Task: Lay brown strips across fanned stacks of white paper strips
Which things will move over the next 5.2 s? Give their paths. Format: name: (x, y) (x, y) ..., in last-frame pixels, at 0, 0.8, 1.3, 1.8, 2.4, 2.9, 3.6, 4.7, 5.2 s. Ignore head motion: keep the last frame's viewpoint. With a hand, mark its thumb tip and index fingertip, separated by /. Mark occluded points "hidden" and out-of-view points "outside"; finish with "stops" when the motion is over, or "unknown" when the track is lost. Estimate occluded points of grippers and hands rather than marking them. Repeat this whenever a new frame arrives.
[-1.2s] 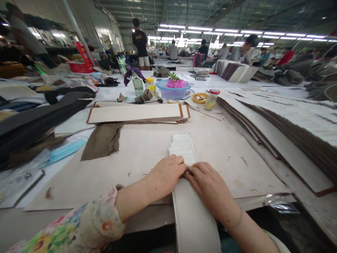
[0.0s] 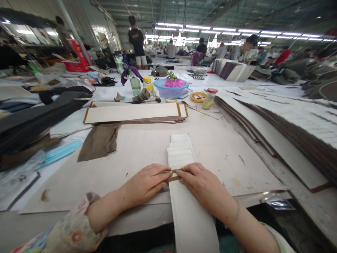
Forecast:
left hand: (164, 184)/(174, 175) (171, 164)/(173, 166) (185, 156)/(186, 157) (186, 165)/(195, 163) (190, 167)/(192, 170) (190, 168)/(191, 169) (184, 172)/(187, 165) (174, 175)/(176, 166) (166, 181)/(173, 171)
right hand: (183, 181)/(176, 175) (182, 180)/(177, 174) (186, 180)/(181, 176) (188, 180)/(182, 177) (188, 180)/(185, 180) (192, 174)/(194, 165) (190, 175)/(191, 160) (177, 178)/(175, 168) (175, 179)/(173, 173)

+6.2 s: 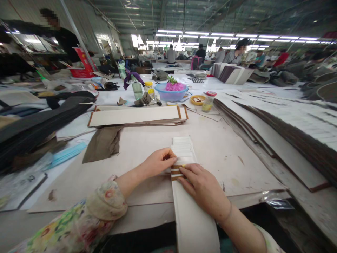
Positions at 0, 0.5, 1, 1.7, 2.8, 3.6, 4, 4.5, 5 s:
bunch of white strips with brown ends: (194, 221) (196, 220) (196, 217) (197, 215) (193, 215) (192, 214) (193, 217) stops
left hand: (177, 160)/(173, 162) (191, 160)/(196, 149) (189, 161)/(192, 162) (191, 167)/(190, 170) (180, 168)/(180, 169) (174, 171)/(175, 170) (167, 171)/(172, 168) (180, 183)/(174, 160) (180, 184)/(177, 167)
right hand: (181, 179)/(178, 171) (182, 178)/(179, 174) (183, 177)/(181, 174) (181, 181)/(184, 178) (180, 170)/(182, 168) (180, 169)/(178, 170) (184, 166)/(187, 171) (193, 150)/(194, 161) (190, 157)/(194, 169)

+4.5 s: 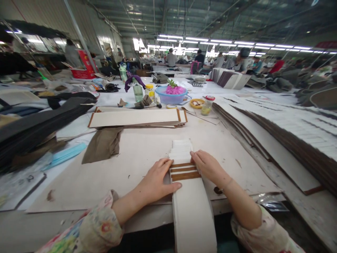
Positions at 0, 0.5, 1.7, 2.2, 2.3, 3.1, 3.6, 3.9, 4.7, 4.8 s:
bunch of white strips with brown ends: (193, 218) (193, 216) hidden (119, 109) (125, 99) (134, 124) stops
fanned stack of white paper strips: (181, 150) (181, 150) (181, 150) (181, 150) (181, 150) (181, 150) (181, 150) (181, 150) (190, 203) (190, 203)
left hand: (179, 185)/(174, 161) (179, 185)/(176, 168) unknown
right hand: (192, 152)/(193, 163) (190, 159)/(194, 171) (191, 169)/(185, 177) (193, 172)/(187, 181) (193, 171)/(186, 180) (190, 191)/(183, 190) (194, 204)/(190, 201) (193, 208)/(191, 205) (192, 205)/(189, 205) (192, 205)/(190, 205)

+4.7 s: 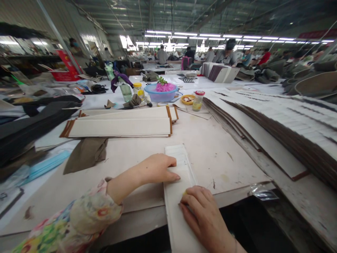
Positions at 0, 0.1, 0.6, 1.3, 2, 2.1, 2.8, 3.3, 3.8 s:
fanned stack of white paper strips: (180, 204) (180, 205) (182, 211) (187, 221) (179, 223) (179, 222) (178, 219) (178, 220) (182, 219)
left hand: (179, 178)/(174, 171) (181, 176)/(179, 170) (182, 174)/(186, 174) (182, 180)/(187, 177) (174, 181)/(171, 173) (175, 181)/(171, 175) (170, 187)/(167, 181) (158, 186)/(164, 181) (168, 167)/(162, 169)
right hand: (183, 205)/(181, 206) (184, 205)/(181, 206) (184, 205)/(181, 205) (187, 185)/(185, 180) (176, 184)/(172, 172) (176, 185)/(171, 173) (175, 184)/(167, 179) (177, 188)/(171, 181) (179, 188)/(171, 179)

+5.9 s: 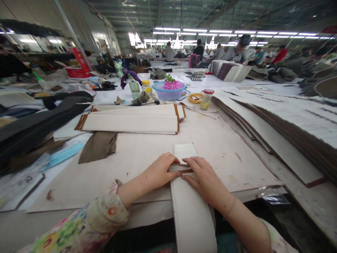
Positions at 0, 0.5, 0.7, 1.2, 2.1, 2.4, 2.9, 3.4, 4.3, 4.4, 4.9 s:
left hand: (181, 174)/(181, 166) (181, 174)/(178, 172) (178, 175)/(176, 168) (175, 176)/(174, 172) (167, 160)/(167, 164) (175, 161)/(170, 163) (189, 160)/(192, 153) (187, 162)/(192, 160) (188, 170)/(193, 169) (187, 170)/(191, 170) (180, 167)/(182, 163)
right hand: (185, 174)/(182, 164) (181, 176)/(179, 169) (182, 175)/(179, 168) (181, 175)/(174, 169) (183, 179)/(177, 169) (185, 178)/(178, 170) (187, 179)/(182, 172) (188, 179)/(182, 174) (190, 177)/(185, 175) (189, 175)/(186, 173) (185, 171)/(184, 159)

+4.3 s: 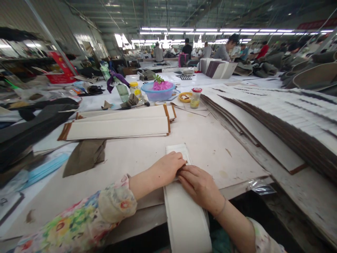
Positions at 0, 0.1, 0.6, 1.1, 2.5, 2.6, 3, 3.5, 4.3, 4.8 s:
left hand: (181, 171)/(185, 170) (180, 171)/(184, 170) (172, 169)/(174, 164) (173, 170)/(174, 169) (159, 170)/(163, 169) (159, 162)/(161, 164) (169, 160)/(166, 162) (178, 163)/(188, 152) (181, 163)/(186, 164) (183, 169)/(186, 170)
right hand: (182, 178)/(177, 176) (181, 176)/(178, 175) (178, 173)/(176, 161) (176, 174)/(175, 170) (174, 176)/(170, 173) (175, 176)/(171, 170) (177, 176)/(172, 170) (178, 176)/(174, 173) (180, 180)/(176, 178) (180, 180)/(177, 177)

